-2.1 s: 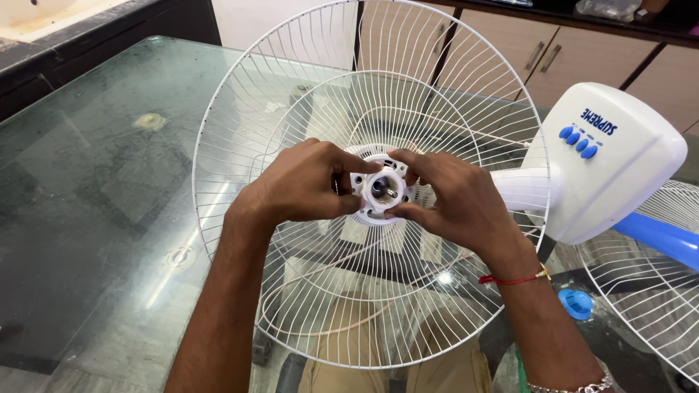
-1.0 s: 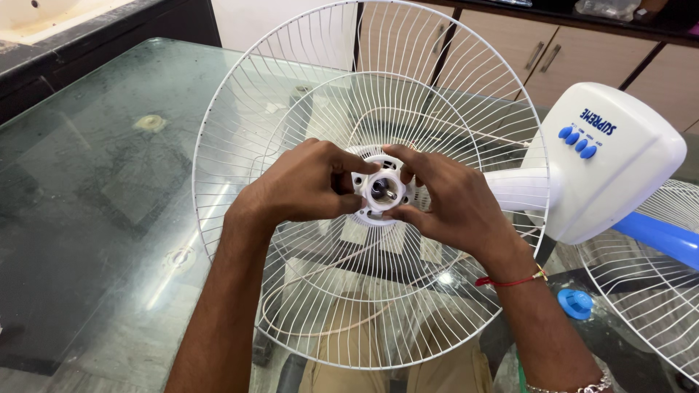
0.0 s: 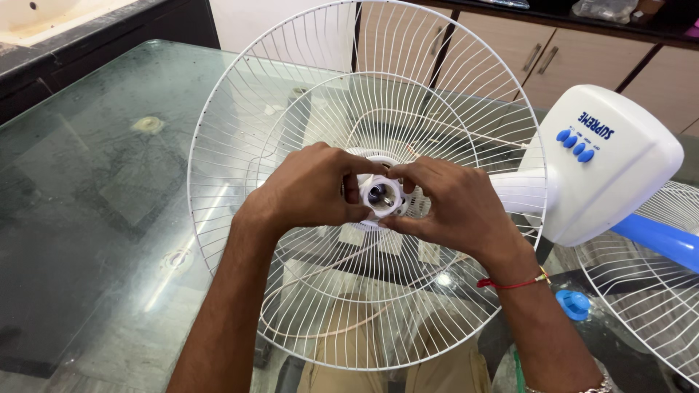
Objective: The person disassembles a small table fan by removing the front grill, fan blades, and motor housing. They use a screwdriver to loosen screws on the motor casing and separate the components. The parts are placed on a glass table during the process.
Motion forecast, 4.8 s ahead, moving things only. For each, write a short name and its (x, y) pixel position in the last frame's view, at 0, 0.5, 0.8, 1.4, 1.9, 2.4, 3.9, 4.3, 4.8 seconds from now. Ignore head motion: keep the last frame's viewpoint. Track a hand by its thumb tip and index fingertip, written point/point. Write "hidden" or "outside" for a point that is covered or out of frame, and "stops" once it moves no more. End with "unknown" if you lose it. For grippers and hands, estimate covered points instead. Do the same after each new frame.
white plastic lock ring: (381, 196) (383, 196) (381, 197) (381, 196) (380, 196) (381, 197) (369, 201) stops
left hand: (360, 210)/(385, 175) (370, 217)/(380, 177) (368, 223)/(373, 176) (371, 221)/(378, 173) (369, 221)/(389, 171) (373, 223)/(368, 184) (361, 220)/(368, 179) (359, 222)/(363, 182) (350, 227)/(362, 186)
right hand: (384, 223)/(391, 176) (384, 220)/(393, 179) (388, 221)/(388, 174) (386, 218)/(397, 181) (381, 226)/(396, 178) (385, 220)/(396, 179) (392, 215)/(397, 192) (370, 233)/(387, 184) (371, 233)/(382, 189)

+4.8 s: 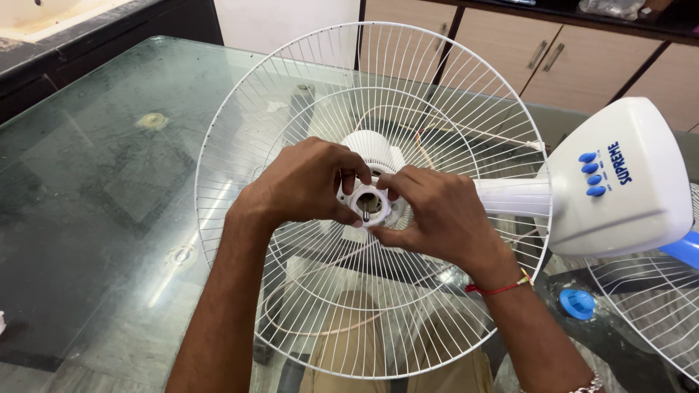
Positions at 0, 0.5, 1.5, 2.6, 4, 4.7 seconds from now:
white plastic lock ring: (369, 203) (370, 205) (372, 204) (377, 199) (379, 175) (364, 189)
white table fan body with motor and base: (520, 198) (519, 199) (529, 197) (504, 179) (514, 186) (495, 180)
left hand: (352, 225)/(364, 184) (351, 228)/(363, 188) (269, 90)/(253, 81) (339, 159)/(332, 145) (299, 171)/(296, 171) (240, 115)/(255, 127)
right hand: (372, 231)/(384, 188) (372, 230)/(381, 188) (376, 226)/(378, 185) (382, 219)/(385, 178) (379, 202)/(390, 156) (363, 209)/(375, 170)

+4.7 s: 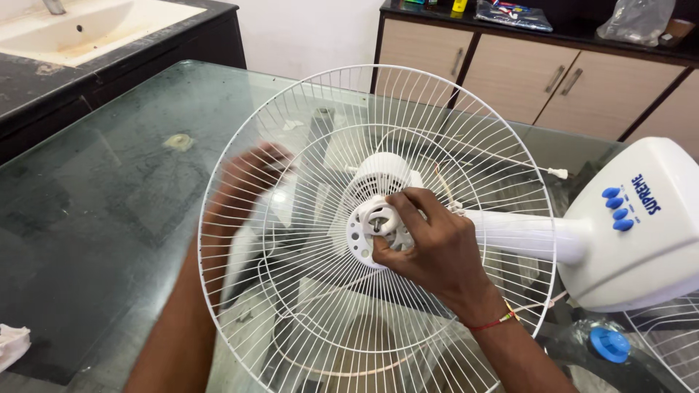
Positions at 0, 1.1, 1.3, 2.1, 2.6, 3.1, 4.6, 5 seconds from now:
white wire rear fan grill: (379, 233) (380, 233) (381, 232) (372, 249) (364, 260) (360, 259) (373, 262) (373, 263)
white plastic lock ring: (381, 218) (384, 229) (384, 231) (384, 232) (443, 189) (497, 202) outside outside
white table fan body with motor and base: (524, 236) (525, 236) (527, 237) (529, 244) (567, 250) stops
left hand: (260, 142)/(274, 152) (350, 258)/(369, 210) (361, 266)/(385, 209) (367, 261)/(387, 209) (364, 257)/(389, 209) (359, 258)/(384, 207) (371, 261)/(398, 191) (370, 263)/(398, 193)
right hand: (380, 239)/(393, 200) (377, 255)/(395, 213) (375, 262)/(396, 221) (382, 261)/(396, 217) (441, 218)/(453, 166) (487, 237)/(510, 177) outside outside

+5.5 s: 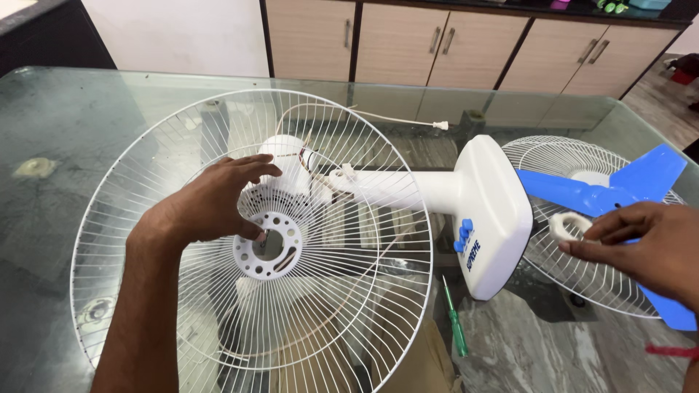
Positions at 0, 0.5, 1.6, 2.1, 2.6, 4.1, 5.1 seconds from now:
white wire rear fan grill: (268, 245) (266, 246) (266, 246) (264, 246) (267, 246) (264, 251) (245, 223)
white plastic lock ring: (570, 228) (580, 323) hidden (580, 308) hidden hidden (554, 329)
blue plastic blade cap: hidden hidden hidden (548, 300) (547, 298) (531, 311) (531, 311)
left hand: (263, 244)/(277, 170) (265, 242)/(277, 170) (264, 243)/(276, 169) (263, 242)/(275, 168) (265, 243)/(275, 169) (207, 204)/(184, 140) (35, 172)/(60, 177)
right hand: (569, 251)/(600, 244) (574, 344)/(605, 340) (506, 280)/(499, 269) (554, 306)/(552, 278) (541, 329)/(527, 293) (464, 205)/(481, 166) (415, 170)/(418, 156)

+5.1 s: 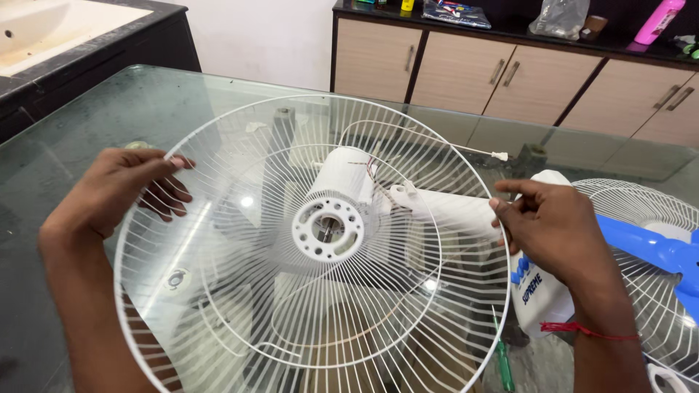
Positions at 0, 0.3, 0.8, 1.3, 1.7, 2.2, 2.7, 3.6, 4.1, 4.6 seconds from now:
white wire rear fan grill: (328, 229) (308, 180) (208, 130) (185, 139) (207, 154) (209, 162) stops
white plastic lock ring: (668, 381) (668, 381) (668, 381) (668, 381) (668, 381) (668, 381) (668, 381) (668, 381) outside (651, 372)
left hand: (174, 162)/(186, 168) (128, 135)/(143, 140) (27, 181)/(41, 193) (87, 205)/(113, 219) (111, 208)/(133, 224) (129, 222)/(118, 232) (245, 179)/(235, 166) (421, 233)/(422, 214) (416, 244)/(419, 224) (457, 282)/(459, 257)
right hand: (494, 204)/(496, 190) (483, 174)/(493, 145) (479, 178)/(484, 151) (469, 184)/(474, 159) (465, 178)/(470, 158) (458, 183)/(461, 164) (500, 196)/(507, 182) (637, 387)/(661, 362) outside/(656, 363) (640, 382)/(678, 342)

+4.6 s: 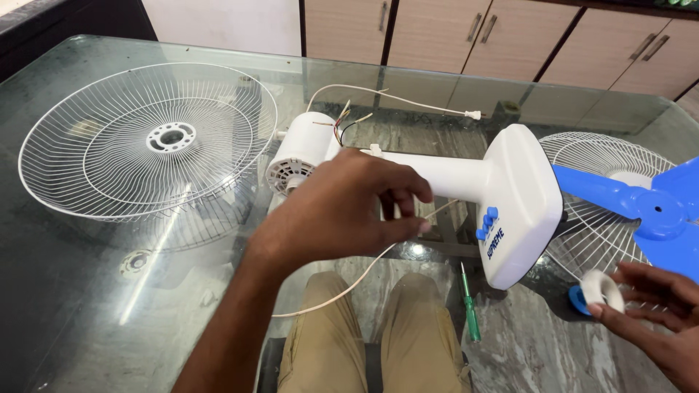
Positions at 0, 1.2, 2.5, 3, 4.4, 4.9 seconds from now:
white plastic lock ring: (602, 293) (268, 103) (154, 117) (143, 124) (256, 143) (258, 142)
blue plastic blade cap: (579, 300) (584, 297) (544, 216) (330, 153) (319, 131) (320, 129)
left hand: (422, 230)/(425, 205) (290, 133)/(294, 49) (198, 127)/(181, 70) (184, 138)/(166, 86) (320, 148)/(311, 122) (317, 149)/(306, 123)
right hand: (599, 309)/(633, 270) (580, 286)/(599, 266) (554, 208)/(545, 194) (337, 154)/(330, 133) (492, 143)/(506, 112) (621, 224)/(688, 188)

